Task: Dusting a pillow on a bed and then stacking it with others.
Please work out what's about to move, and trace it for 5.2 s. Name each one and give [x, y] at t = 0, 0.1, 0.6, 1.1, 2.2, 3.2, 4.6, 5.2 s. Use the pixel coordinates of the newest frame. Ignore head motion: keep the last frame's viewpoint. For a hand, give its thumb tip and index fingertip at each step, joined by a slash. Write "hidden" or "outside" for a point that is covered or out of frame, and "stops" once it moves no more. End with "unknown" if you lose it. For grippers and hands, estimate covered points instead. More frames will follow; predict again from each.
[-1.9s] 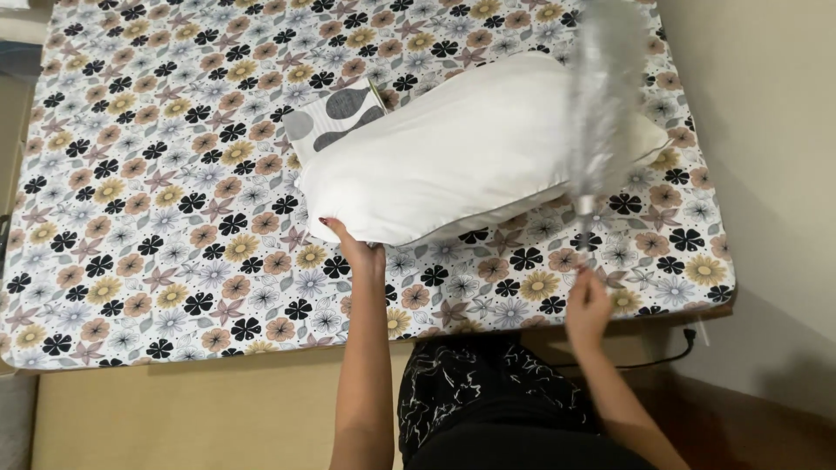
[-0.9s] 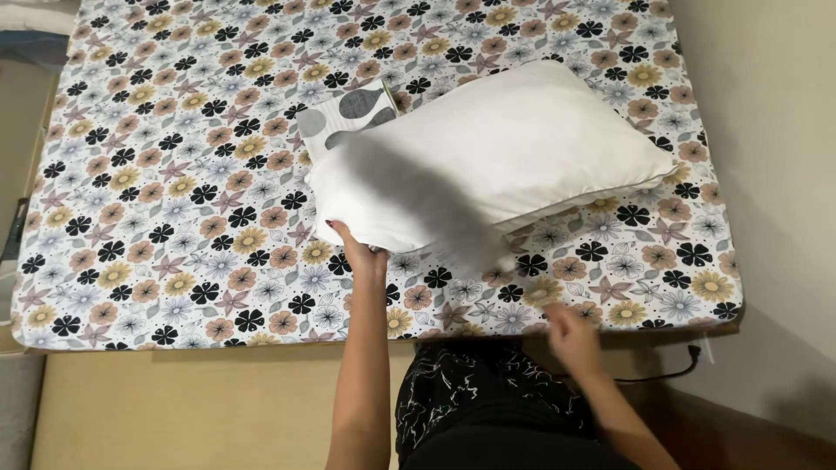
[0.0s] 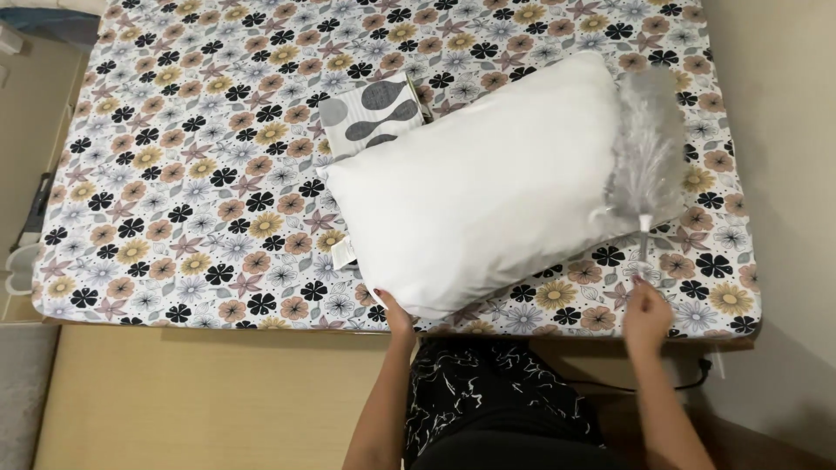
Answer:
white pillow: [494, 191] [496, 187] [493, 192] [493, 190] [485, 200] [520, 52] [534, 189] [535, 187]
gray fluffy duster: [645, 183] [610, 169] [607, 168] [413, 229] [557, 40] outside [534, 268] [477, 284]
left hand: [378, 290]/[398, 290] [379, 290]/[403, 298] [390, 296]/[398, 296] [399, 312]/[406, 321] [348, 171]/[338, 197] [347, 123]/[312, 109] [412, 287]/[415, 303] [414, 287]/[417, 308]
right hand: [638, 289]/[636, 282] [596, 285]/[592, 278] [639, 267]/[634, 265] [527, 252]/[510, 244] [566, 108]/[591, 119] [762, 17]/[787, 42] [623, 333]/[621, 326] [558, 327]/[561, 326]

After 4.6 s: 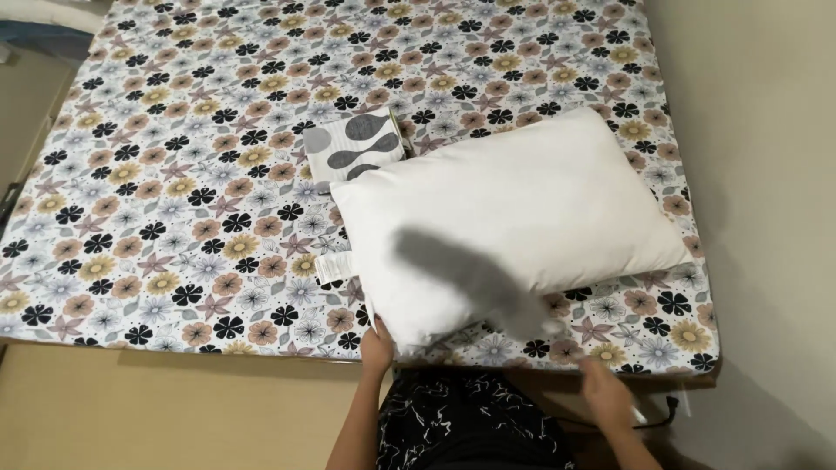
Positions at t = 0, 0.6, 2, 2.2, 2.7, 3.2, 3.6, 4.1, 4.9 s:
gray fluffy duster: [502, 300] [444, 315] [628, 188] [504, 274] [603, 270] [570, 225] [505, 199] [486, 152] [546, 192]
left hand: [380, 316]/[382, 333] [381, 316]/[384, 338] [409, 272]/[366, 265] [409, 275]/[367, 267] [410, 277]/[368, 268] [409, 276]/[367, 267] [409, 279]/[366, 268] [409, 284]/[367, 272] [408, 290]/[370, 274]
right hand: [587, 369]/[585, 362] [523, 361]/[526, 360] [623, 281]/[619, 280] [584, 345]/[584, 340] [619, 367]/[617, 369] [568, 327]/[563, 323] [562, 267]/[561, 272] [516, 211]/[520, 224] [617, 249]/[620, 258]

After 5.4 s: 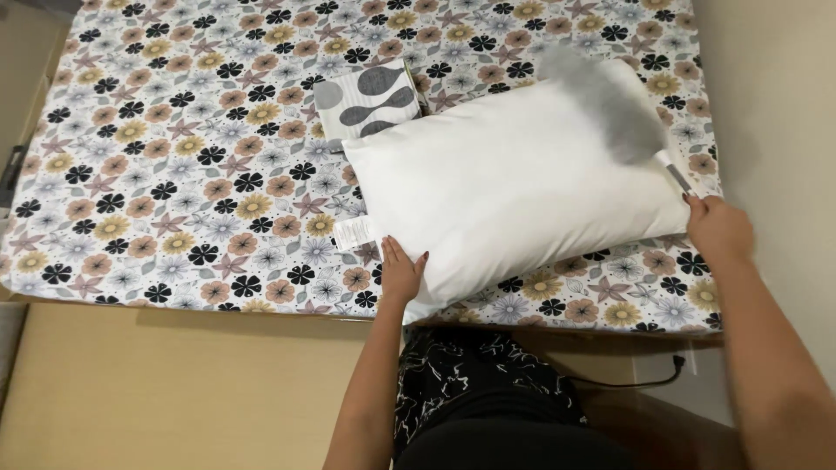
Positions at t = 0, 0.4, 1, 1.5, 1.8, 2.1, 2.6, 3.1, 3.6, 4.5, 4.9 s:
white pillow: [517, 183] [517, 183] [512, 176] [519, 175] [523, 176] [528, 170] [535, 168] stops
gray fluffy duster: [635, 133] [479, 212] [465, 267] [444, 231] [504, 160] [540, 179] [482, 237] [546, 206] [705, 185] [497, 207] [615, 141]
left hand: [427, 254]/[388, 237] [428, 256]/[391, 240] [408, 295]/[394, 298] [393, 295]/[390, 300] [391, 279]/[378, 269] [425, 252]/[390, 237] [423, 259]/[389, 233] [426, 258]/[392, 232] [425, 260]/[395, 238] stops
right hand: [690, 196]/[699, 211] [579, 246]/[582, 254] [557, 276]/[565, 280] [530, 254]/[537, 261] [556, 247]/[551, 252] [593, 260]/[589, 264] [567, 288]/[568, 288] [612, 289]/[613, 291] [678, 282]/[673, 287] [586, 250]/[589, 253] [634, 233]/[629, 246]

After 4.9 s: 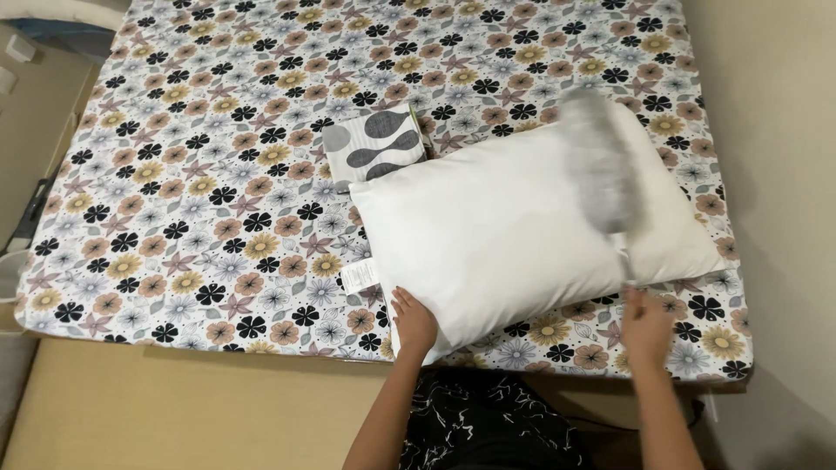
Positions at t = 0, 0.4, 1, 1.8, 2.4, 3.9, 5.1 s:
white pillow: [529, 225] [529, 225] [529, 225] [531, 227] [538, 200] [526, 226] [519, 222]
gray fluffy duster: [609, 198] [536, 225] [498, 242] [626, 273] [508, 238] [637, 194] [632, 213]
left hand: [422, 310]/[397, 289] [423, 308]/[398, 287] [424, 310]/[400, 290] [506, 291]/[480, 279] [460, 218]/[458, 216] [453, 296]/[439, 312] [403, 304]/[375, 310]
right hand: [630, 290]/[627, 301] [590, 302]/[583, 298] [561, 323]/[559, 319] [601, 370]/[592, 377] [567, 342]/[563, 341] [635, 311]/[624, 307] [630, 311]/[622, 312]

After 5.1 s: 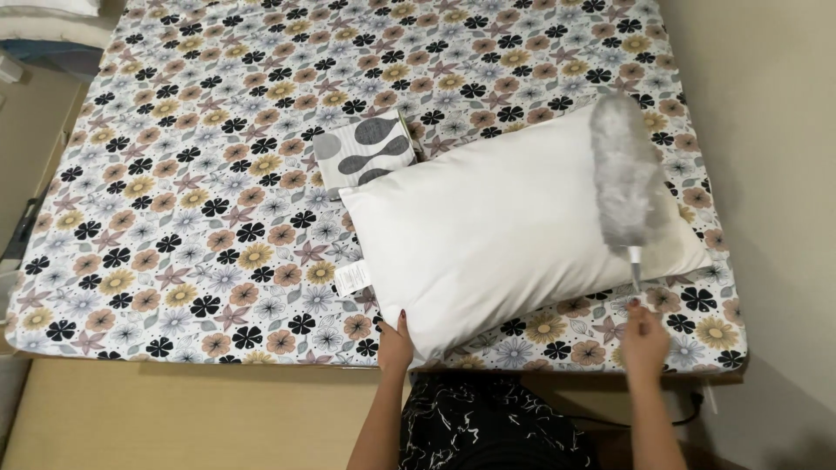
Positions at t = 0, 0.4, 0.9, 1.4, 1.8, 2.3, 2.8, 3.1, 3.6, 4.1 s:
white pillow: [517, 225] [516, 228] [518, 227] [519, 230] [520, 228] [525, 230] [536, 225] [527, 229] [525, 228] [522, 237]
gray fluffy duster: [630, 211] [440, 261] [557, 183] [597, 179] [530, 206] [449, 228] [427, 247] [468, 221] [500, 191] [616, 178]
left hand: [404, 312]/[376, 319] [404, 315]/[378, 321] [402, 317]/[384, 319] [430, 257]/[408, 248] [467, 242]/[440, 241] [484, 284]/[452, 296] [463, 295]/[444, 314] [474, 299]/[450, 311] [474, 329]/[463, 341] [478, 333]/[469, 344]
right hand: [633, 310]/[625, 310] [518, 322]/[518, 315] [583, 269]/[579, 266] [598, 268]/[596, 267] [550, 313]/[549, 293] [521, 315]/[513, 295] [507, 326]/[498, 303] [533, 322]/[525, 301] [571, 290]/[564, 273] [623, 284]/[621, 275]

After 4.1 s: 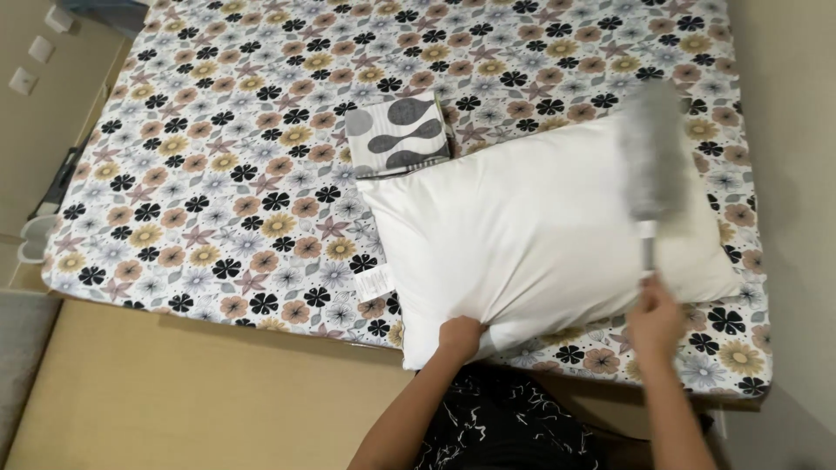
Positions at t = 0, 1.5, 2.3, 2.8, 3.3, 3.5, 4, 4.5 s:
white pillow: [543, 235] [541, 227] [530, 228] [530, 228] [534, 227] [537, 233] [543, 225] [523, 269]
gray fluffy duster: [650, 185] [619, 113] [316, 210] [328, 230] stops
left hand: [487, 326]/[476, 335] [421, 285]/[387, 291] [344, 278]/[353, 275] [340, 299]/[315, 296] [405, 265]/[380, 258] [406, 269]/[374, 280] [411, 264]/[393, 276] [346, 270]/[348, 291]
right hand: [643, 295]/[642, 286] [619, 233]/[626, 210] [427, 291]/[419, 274] [506, 251]/[512, 232] [660, 200]/[675, 195] [657, 201]/[695, 198] [657, 206]/[689, 203] [658, 226]/[679, 221]

